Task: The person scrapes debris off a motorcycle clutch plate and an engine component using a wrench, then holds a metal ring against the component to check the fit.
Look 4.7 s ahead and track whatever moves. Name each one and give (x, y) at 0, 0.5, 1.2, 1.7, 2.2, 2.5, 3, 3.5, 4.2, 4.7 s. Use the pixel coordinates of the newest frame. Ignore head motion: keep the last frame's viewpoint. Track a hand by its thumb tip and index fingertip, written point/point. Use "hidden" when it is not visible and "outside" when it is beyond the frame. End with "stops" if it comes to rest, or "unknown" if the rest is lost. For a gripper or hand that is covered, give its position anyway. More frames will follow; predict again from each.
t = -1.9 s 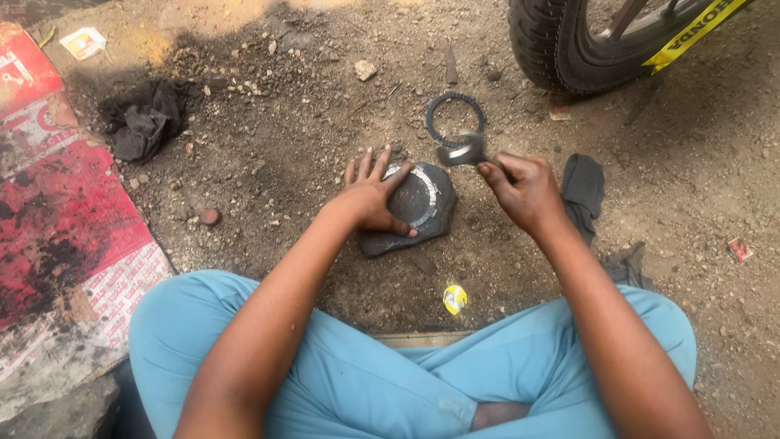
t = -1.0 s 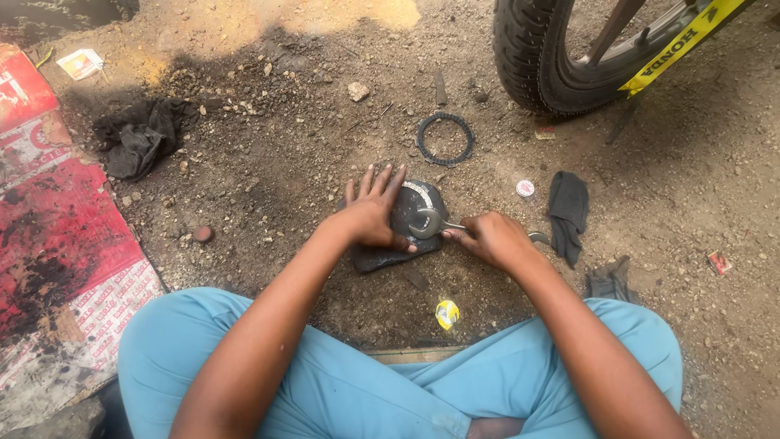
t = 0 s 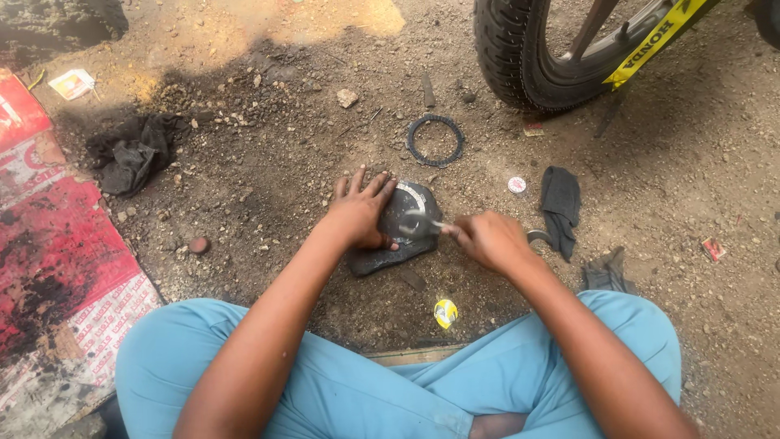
steel open-end wrench: (444, 227) (441, 189) (443, 215) (443, 213) (443, 234) (474, 183) (441, 230) (446, 213) (448, 220) (456, 197)
right hand: (457, 231)/(459, 235) (448, 206)/(460, 222) (442, 227)/(455, 236) (447, 218)/(458, 236) (436, 242)/(457, 240) (473, 191)/(487, 221) (438, 231)/(456, 238) (441, 222)/(464, 221) (444, 225)/(459, 227) (448, 208)/(464, 227)

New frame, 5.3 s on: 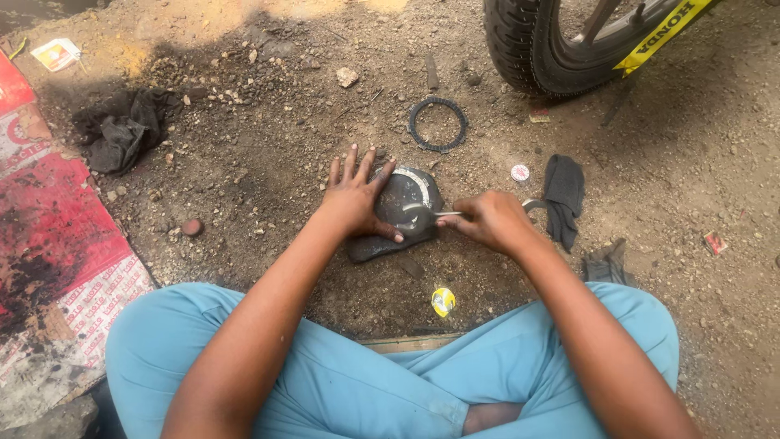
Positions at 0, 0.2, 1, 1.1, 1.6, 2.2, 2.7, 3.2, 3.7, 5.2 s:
steel open-end wrench: (448, 213) (447, 201) (445, 216) (446, 210) (444, 214) (459, 181) (454, 201) (439, 214) (442, 193) (449, 185)
left hand: (398, 249)/(392, 160) (399, 248)/(392, 158) (398, 251)/(394, 165) (397, 251)/(392, 164) (397, 249)/(394, 163) (398, 250)/(393, 164) (409, 228)/(377, 150) (409, 233)/(387, 158) stops
right hand: (446, 220)/(454, 217) (444, 207)/(452, 212) (444, 228)/(452, 225) (443, 216)/(452, 217) (444, 213)/(453, 227) (454, 199)/(468, 228) (456, 212)/(470, 224) (443, 210)/(455, 228) (443, 200)/(459, 209) (455, 187)/(464, 213)

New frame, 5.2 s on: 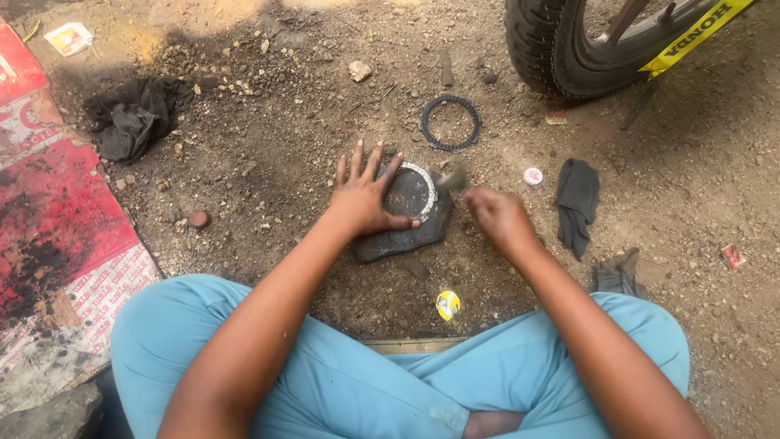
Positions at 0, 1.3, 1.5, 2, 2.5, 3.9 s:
steel open-end wrench: (461, 184) (479, 187) (495, 167) (452, 208) (493, 162) (515, 205)
silver clutch plate ring: (403, 194) (405, 190) (406, 189) (404, 189) (404, 188) (420, 220)
left hand: (417, 230)/(399, 154) (425, 230)/(399, 153) (428, 228)/(396, 149) (427, 231)/(394, 150) (429, 230)/(395, 149) (409, 230)/(383, 164)
right hand: (467, 186)/(475, 213) (486, 194)/(494, 201) (486, 184)/(488, 201) (458, 209)/(459, 213) (487, 188)/(485, 207) (518, 217)/(527, 223)

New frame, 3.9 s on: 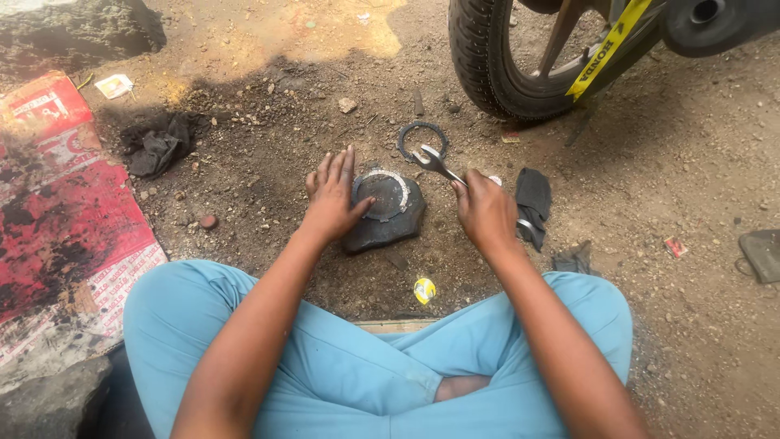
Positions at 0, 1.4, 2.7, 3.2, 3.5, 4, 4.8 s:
steel open-end wrench: (453, 177) (446, 173) (447, 175) (436, 170) (431, 169) (413, 193) (427, 184)
silver clutch plate ring: (380, 195) (373, 177) (371, 180) (374, 181) (372, 181) stops
left hand: (372, 204)/(348, 147) (385, 205)/(382, 193) (397, 206)/(383, 194) (385, 217)/(364, 154) (390, 219)/(360, 149) (389, 218)/(362, 153) (390, 215)/(364, 156)
right hand: (455, 186)/(465, 192) (449, 181)/(456, 194) (446, 182)/(452, 197) (438, 178)/(441, 191) (437, 175)/(442, 191) (410, 191)/(420, 211) (427, 188)/(436, 202)

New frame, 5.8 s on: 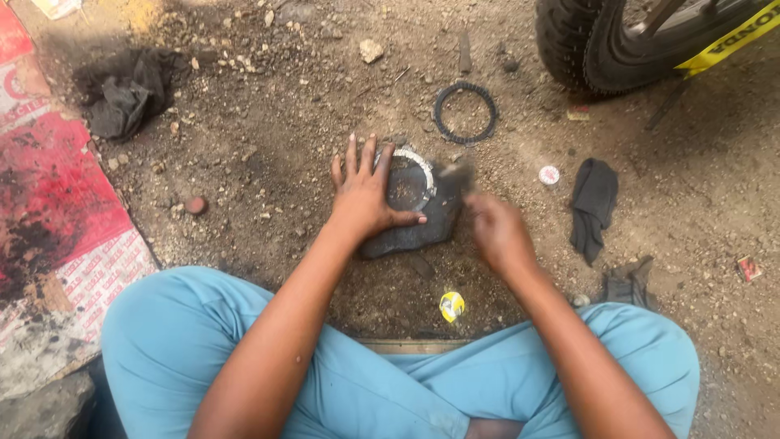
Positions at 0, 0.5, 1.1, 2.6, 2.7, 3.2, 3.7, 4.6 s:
steel open-end wrench: (466, 190) (457, 195) (455, 206) (451, 202) (472, 163) (458, 197) (475, 194) (491, 159)
right hand: (470, 199)/(471, 214) (468, 191)/(474, 215) (454, 211)/(461, 222) (455, 206)/(468, 221) (483, 181)/(488, 205) (456, 205)/(471, 226) (483, 202)/(493, 206) (489, 159)/(490, 180)

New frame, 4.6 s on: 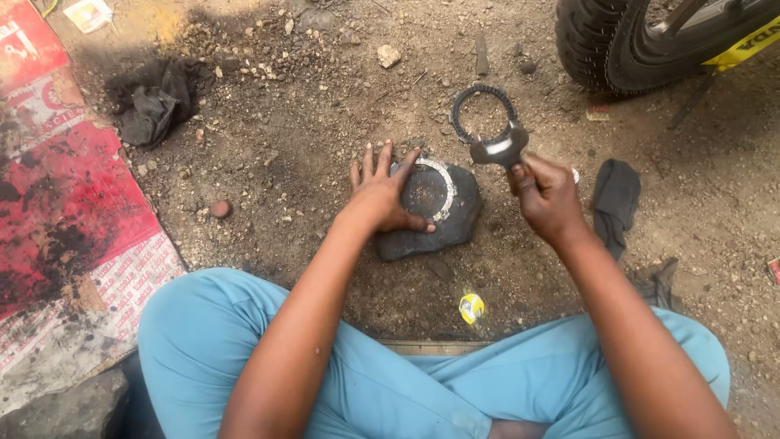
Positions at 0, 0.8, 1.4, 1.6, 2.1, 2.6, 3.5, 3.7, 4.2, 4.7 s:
steel open-end wrench: (511, 163) (479, 181) (483, 173) (471, 210) (481, 188) (532, 156) (501, 232) (499, 243) (499, 236) (501, 229)
silver clutch plate ring: (422, 190) (425, 192) (423, 194) (421, 193) (419, 195) (413, 197) (430, 218) (433, 222) (437, 240) (441, 235)
left hand: (430, 238)/(417, 149) (430, 238)/(418, 150) (426, 242)/(418, 150) (422, 242)/(418, 151) (423, 242)/(415, 152) (420, 242)/(395, 155) (421, 262)/(396, 183) (437, 264)/(402, 191) (444, 276)/(418, 193) (450, 282)/(442, 192)
right hand: (509, 163)/(509, 184) (486, 189)/(486, 203) (484, 186)/(494, 191) (462, 223)/(479, 225) (484, 195)/(503, 211) (515, 157)/(524, 177) (514, 248)/(513, 246) (509, 260)/(512, 254) (510, 253)/(510, 250) (512, 247)/(507, 243)

